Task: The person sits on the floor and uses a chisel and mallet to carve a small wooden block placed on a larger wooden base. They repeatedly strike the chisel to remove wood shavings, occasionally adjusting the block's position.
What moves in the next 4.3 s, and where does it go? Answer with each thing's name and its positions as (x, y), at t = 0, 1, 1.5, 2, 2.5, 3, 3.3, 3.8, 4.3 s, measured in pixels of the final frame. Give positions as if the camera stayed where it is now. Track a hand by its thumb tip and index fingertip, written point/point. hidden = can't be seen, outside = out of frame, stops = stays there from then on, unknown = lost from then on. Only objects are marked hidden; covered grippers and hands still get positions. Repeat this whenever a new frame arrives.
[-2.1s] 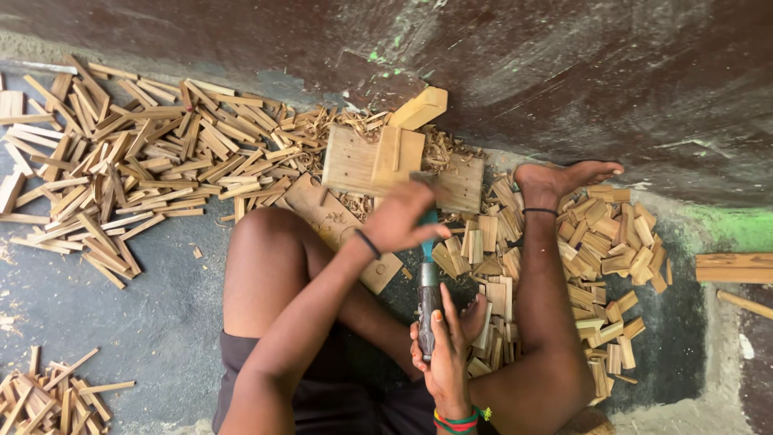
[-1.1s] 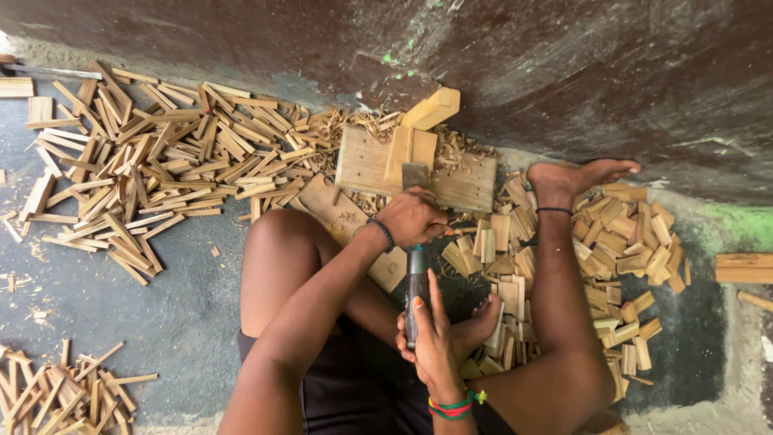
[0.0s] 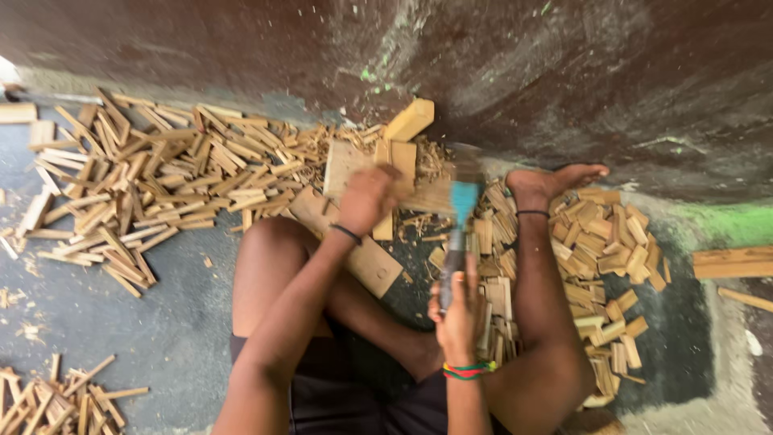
wide chisel with turquoise blade: (458, 237) (451, 269) (451, 264) (448, 260) (442, 255) stops
thin wooden stick: (389, 157) (319, 202) (264, 221) hidden hidden hidden hidden hidden hidden
left hand: (402, 196)/(398, 177) (323, 201)/(328, 193) (253, 235)/(267, 228) (35, 395)/(30, 388) (110, 350)/(67, 351) (394, 190)/(407, 164) (391, 189)/(404, 167) (332, 162)/(333, 148) (216, 150)/(216, 131)
right hand: (460, 274)/(466, 253) (448, 303)/(454, 285) (447, 296)/(458, 280) (439, 294)/(450, 275) (430, 287)/(445, 268) (429, 293)/(443, 274) (459, 288)/(422, 288) (430, 282)/(435, 277) (421, 278)/(425, 275)

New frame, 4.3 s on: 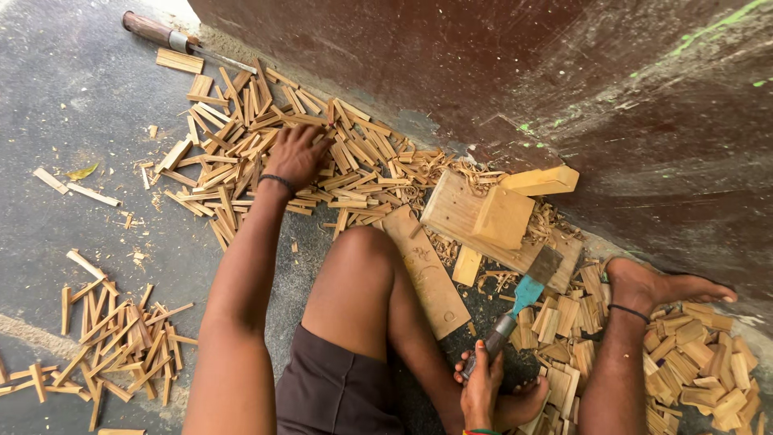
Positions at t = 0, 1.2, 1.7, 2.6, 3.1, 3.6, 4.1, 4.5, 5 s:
thin wooden stick: hidden hidden hidden hidden (487, 234) (496, 233) (499, 232) (500, 218) (504, 215)
left hand: (333, 151)/(339, 133) (342, 181)/(341, 164) (336, 202)/(337, 186) (319, 174)/(328, 165) (476, 213)/(486, 213) (500, 215)/(520, 218) (482, 255)/(502, 225) (485, 239)/(500, 216) (490, 237)/(505, 207)
right hand: (481, 340)/(485, 337) (478, 341)/(482, 337) (478, 339)/(482, 335) (477, 341)/(481, 336) (472, 341)/(472, 343) (465, 343)/(465, 348) (470, 347)/(470, 349) (468, 346)/(468, 350) (471, 353)/(472, 349)

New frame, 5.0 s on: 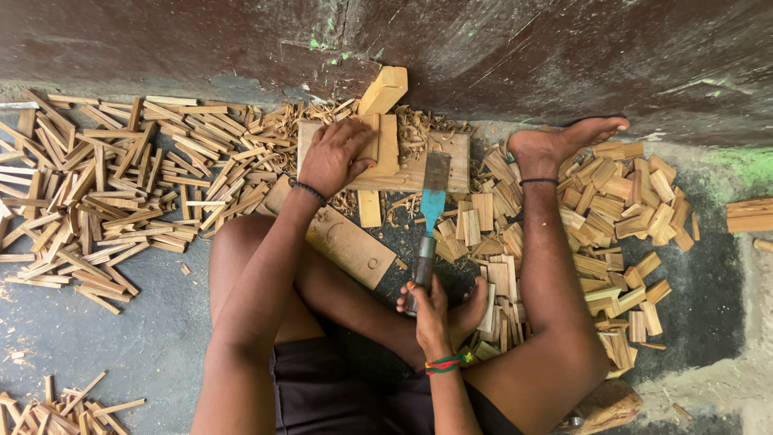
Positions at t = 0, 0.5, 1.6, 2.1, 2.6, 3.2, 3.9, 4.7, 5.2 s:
wide chisel with turquoise blade: (428, 244) (431, 245) (427, 246) (430, 246) (403, 267) (396, 268) (394, 260) (390, 206) (471, 256)
left hand: (374, 165)/(373, 129) (367, 157)/(371, 125) (382, 119)/(367, 126) (374, 119)/(352, 117) (440, 256)/(428, 240) (431, 252)/(416, 245) (432, 235)/(421, 232) (435, 182)/(424, 180) (380, 190)/(362, 146)
right hand: (411, 281)/(413, 277) (421, 284)/(432, 261) (408, 280)/(416, 268) (419, 286)/(433, 264) (404, 313)/(420, 280) (408, 310)/(412, 282) (395, 309)/(411, 276) (384, 250)/(401, 221) (463, 291)/(479, 271)

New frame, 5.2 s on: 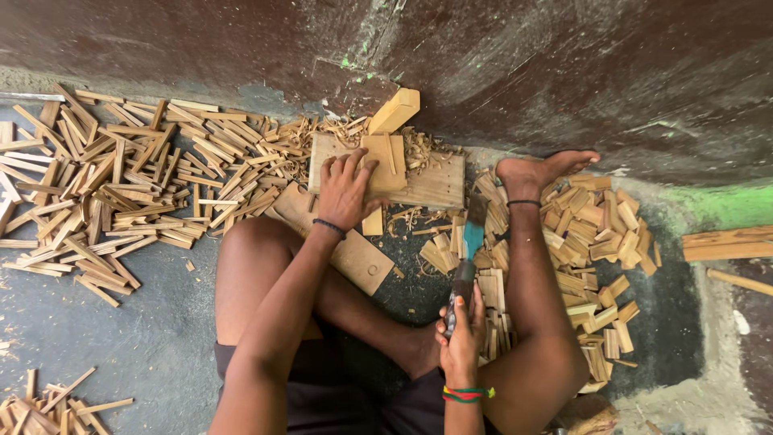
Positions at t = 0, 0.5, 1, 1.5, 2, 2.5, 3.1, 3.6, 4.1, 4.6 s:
wide chisel with turquoise blade: (466, 268) (441, 266) (439, 267) (439, 267) (436, 267) (435, 269) (405, 269) (406, 270) (403, 270) (399, 263)
left hand: (387, 201)/(373, 160) (394, 194)/(372, 155) (392, 178)/(385, 148) (387, 178)/(383, 153) (385, 172)/(381, 154) (422, 211)/(413, 164) (440, 247)/(427, 240) (441, 245)/(426, 239) (436, 238)/(421, 236) (437, 233)/(412, 229)
right hand: (459, 300)/(473, 283) (432, 303)/(448, 282) (431, 304)/(447, 282) (430, 304)/(445, 282) (428, 306)/(444, 282) (426, 314)/(446, 286) (408, 316)/(419, 286) (411, 316)/(421, 288) (407, 314)/(417, 287) (392, 307)/(412, 278)

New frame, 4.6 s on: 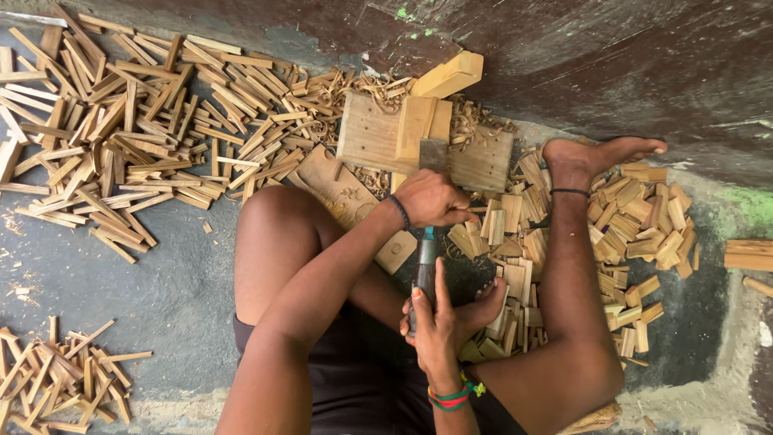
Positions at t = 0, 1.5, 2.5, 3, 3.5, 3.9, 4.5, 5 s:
wide chisel with turquoise blade: (428, 247) (484, 232) (454, 247) (458, 252) (434, 253) (431, 248) (424, 240) (424, 231)
left hand: (473, 220)/(446, 212) (422, 167)/(419, 134) (424, 150)/(410, 126) (440, 164)/(418, 118) (482, 234)/(467, 223) (477, 219)/(454, 215) (471, 209)/(453, 205) (472, 199)/(448, 197)
right hand: (415, 292)/(438, 261) (473, 268)/(486, 245) (446, 287)/(460, 263) (448, 297)/(465, 268) (433, 300)/(445, 269) (431, 293)/(443, 263) (414, 290)/(434, 255) (415, 278)/(434, 245)

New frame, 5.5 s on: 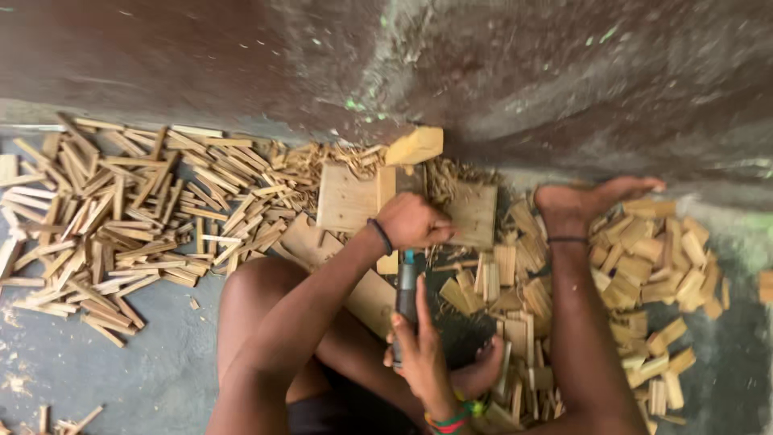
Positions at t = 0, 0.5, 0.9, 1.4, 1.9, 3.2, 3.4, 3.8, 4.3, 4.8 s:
wide chisel with turquoise blade: (407, 273) (447, 270) (447, 301) (443, 307) (432, 309) (445, 318) (436, 319) (422, 326) stops
left hand: (449, 235)/(436, 234) (423, 241)/(410, 223) (402, 221)/(392, 187) (408, 229)/(403, 191) (401, 224)/(389, 190) (403, 216)/(401, 186) (431, 253)/(421, 215) (463, 312)/(444, 298) (459, 307)/(449, 297) (458, 305)/(438, 296)
right hand: (396, 321)/(422, 281) (439, 313)/(459, 282) (440, 348)/(457, 316) (434, 354)/(454, 322) (425, 357)/(444, 324) (436, 367)/(455, 333) (429, 372)/(449, 335) (423, 380)/(440, 338) stops

